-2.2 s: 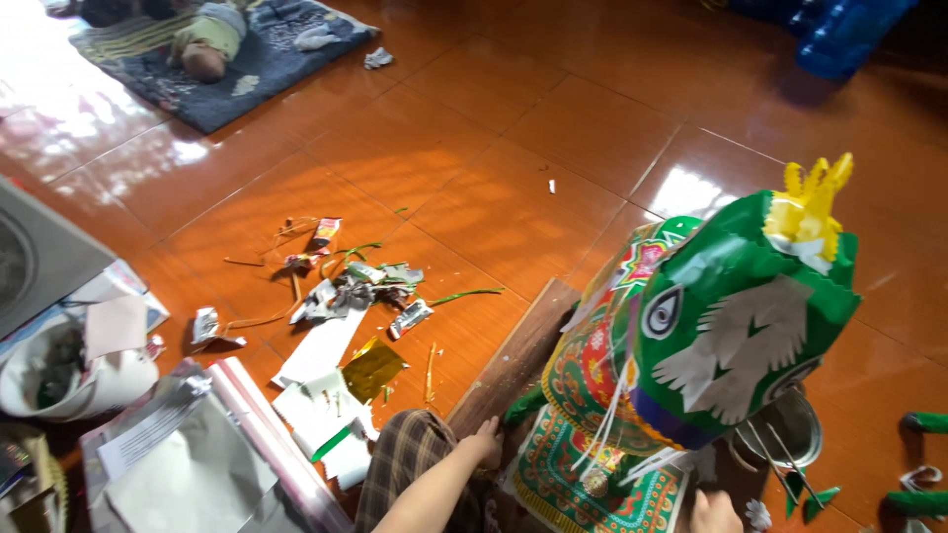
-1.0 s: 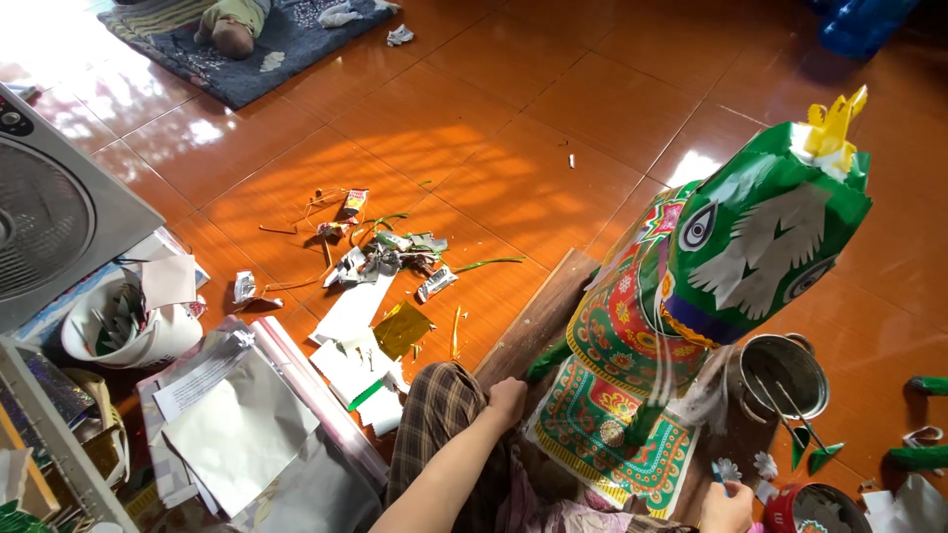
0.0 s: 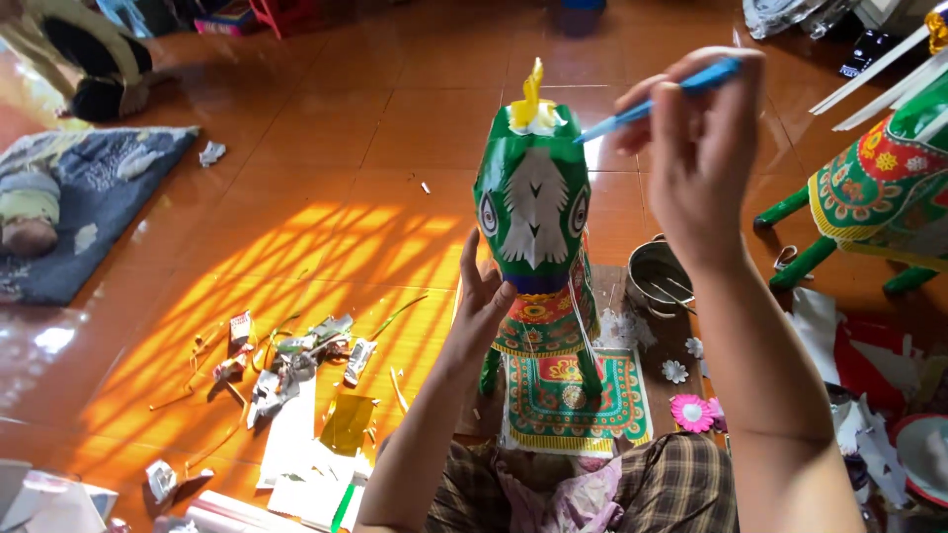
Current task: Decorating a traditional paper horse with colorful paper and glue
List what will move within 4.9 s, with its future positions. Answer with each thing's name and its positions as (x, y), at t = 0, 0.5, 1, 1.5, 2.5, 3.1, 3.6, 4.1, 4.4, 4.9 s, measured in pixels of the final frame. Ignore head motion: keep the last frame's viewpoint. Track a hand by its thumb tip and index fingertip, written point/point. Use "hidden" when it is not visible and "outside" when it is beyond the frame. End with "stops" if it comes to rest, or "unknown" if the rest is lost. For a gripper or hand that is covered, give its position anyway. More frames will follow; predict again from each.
blue pen-like tool: (659, 101) (636, 75) (609, 79) (544, 93) (468, 96) (574, 306) (567, 347) (604, 329) (608, 320) (552, 360)
left hand: (509, 286)/(477, 235) (527, 286)/(484, 224) (526, 284)/(486, 225) (531, 274)/(489, 214) (541, 283)/(497, 222) (494, 315)/(469, 265) (478, 306)/(479, 264) (478, 309)/(474, 269) (477, 303)/(475, 264) (482, 314)/(475, 273)
right hand: (660, 88)/(679, 81) (610, 63)/(639, 61) (587, 62)/(612, 36) (562, 53)/(561, 76) (476, 97)/(491, 97) (597, 253)/(588, 244) (575, 298)/(569, 271) (563, 300)/(555, 269) (559, 298)/(548, 270) (561, 311)/(554, 281)

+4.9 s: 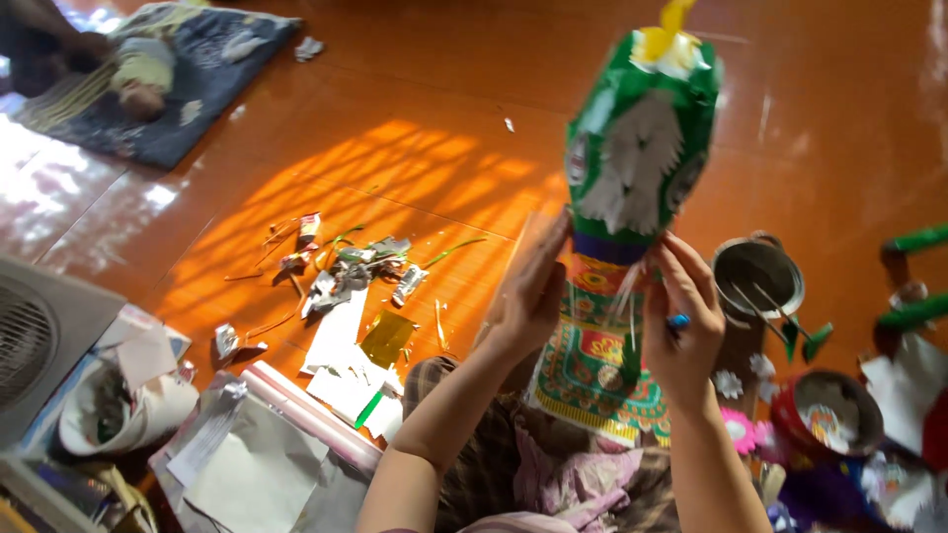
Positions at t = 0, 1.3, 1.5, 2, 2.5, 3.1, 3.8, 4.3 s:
blue pen-like tool: (677, 323) (630, 328) (653, 347) (710, 378) (657, 345) stops
green paper cone: (789, 339) (789, 339) (789, 339) (789, 339) (789, 339) (789, 339) (790, 347) (615, 411)
green paper cone: (815, 342) (815, 342) (815, 342) (815, 342) (815, 342) (815, 342) (809, 353) (625, 419)
left hand: (563, 267)/(567, 222) (594, 303)/(582, 244) (581, 305)/(572, 256) (524, 357)/(524, 345) (525, 373)/(527, 363) (527, 412)/(533, 400) (530, 423)/(534, 406) (575, 402)/(572, 377)
right hand: (652, 283)/(653, 249) (609, 317)/(600, 304) (632, 340)/(621, 326) (690, 366)/(694, 363) (677, 373)/(681, 365) (742, 351)/(739, 342) (789, 360)/(796, 367) (630, 436)/(634, 419)

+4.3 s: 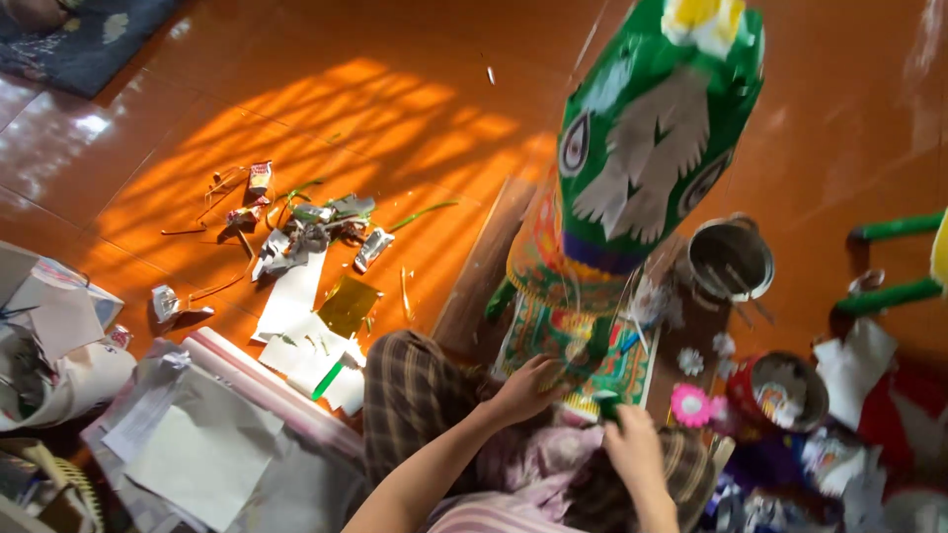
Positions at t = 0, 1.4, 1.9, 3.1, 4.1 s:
green paper cone: (607, 407) hidden (547, 369) (561, 389) (561, 388)
green paper cone: (615, 413) hidden hidden (576, 347) (576, 347)
left hand: (562, 390)/(560, 364) (521, 387)/(531, 388) (496, 377)/(502, 374) (514, 385)/(525, 393) (519, 388)/(528, 399)
right hand: (614, 424)/(619, 408) (663, 269)/(678, 253) (560, 370)/(557, 357) (795, 517)/(796, 516) (777, 515)/(779, 513)

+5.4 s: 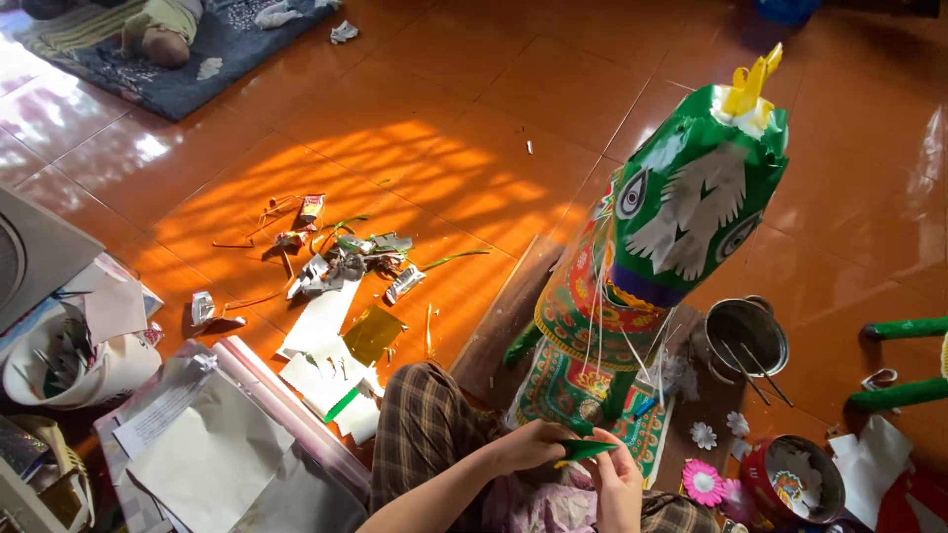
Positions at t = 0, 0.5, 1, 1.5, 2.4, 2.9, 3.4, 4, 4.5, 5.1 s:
green paper cone: (587, 449) (577, 438) (544, 381) (560, 392) (579, 429) (574, 422) (571, 414) stops
small gold foil piece: (564, 463) (587, 444) (614, 421) (607, 424) (591, 446) (581, 445) (572, 443) (586, 444) (578, 428) (582, 428)
left hand: (558, 454)/(577, 452) (549, 445)/(569, 435) (559, 406)/(562, 391) (583, 425)/(577, 417) (564, 441)/(569, 426) (563, 442)/(569, 422) (569, 444)/(568, 409) (578, 446)/(563, 405) (571, 450)/(563, 412) (564, 443)/(563, 418)
right hand: (600, 450)/(594, 435) (587, 446)/(590, 426) (599, 425)/(612, 409) (593, 427)/(604, 412) (578, 449)/(594, 401) (574, 448)/(587, 400) (574, 449)/(597, 401) (578, 448)/(601, 405) (568, 439)/(589, 403) (572, 443)/(589, 409)

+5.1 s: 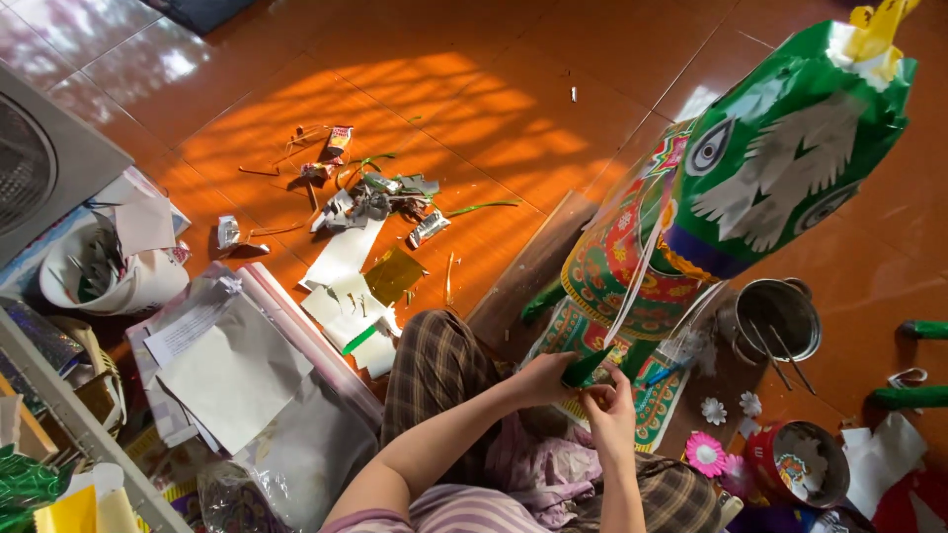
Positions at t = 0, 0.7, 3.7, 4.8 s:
green paper cone: (584, 367) (578, 353) (576, 367) (567, 385)
left hand: (577, 398)/(577, 374) (576, 390)/(575, 371) (566, 378)/(567, 365) (563, 393)/(568, 384)
right hand: (584, 399)/(604, 367) (604, 395)/(619, 371) unknown

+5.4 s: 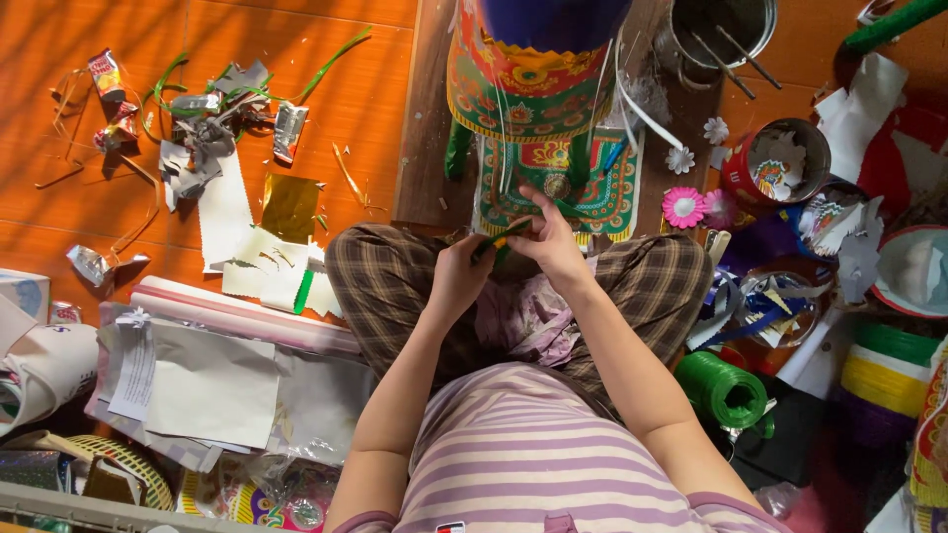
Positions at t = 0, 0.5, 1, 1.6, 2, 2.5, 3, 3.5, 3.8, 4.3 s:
green paper cone: (564, 212) (564, 212) (564, 212) (564, 212) (564, 212) (535, 226) (495, 297) (465, 270) (472, 244) (482, 258)
small gold foil piece: (504, 240) (503, 242) (504, 245) (505, 247) (497, 218) hidden hidden hidden hidden hidden
left hand: (489, 248)/(493, 243) (490, 247)/(492, 246) (489, 250)/(493, 249) (486, 256)/(491, 249) (487, 232)/(484, 226) (512, 235)/(502, 227) (532, 248)/(535, 257) (495, 244)/(508, 254) (496, 254)/(507, 252) (499, 261)/(509, 259)
right hand: (507, 240)/(523, 186) (508, 240)/(528, 190) (511, 241)/(530, 191) (521, 242)/(533, 194) (582, 212)/(583, 195) (561, 220)/(562, 211) (564, 250)/(551, 239) (661, 82)/(660, 77) (639, 73)/(639, 82) (663, 46)/(662, 48)

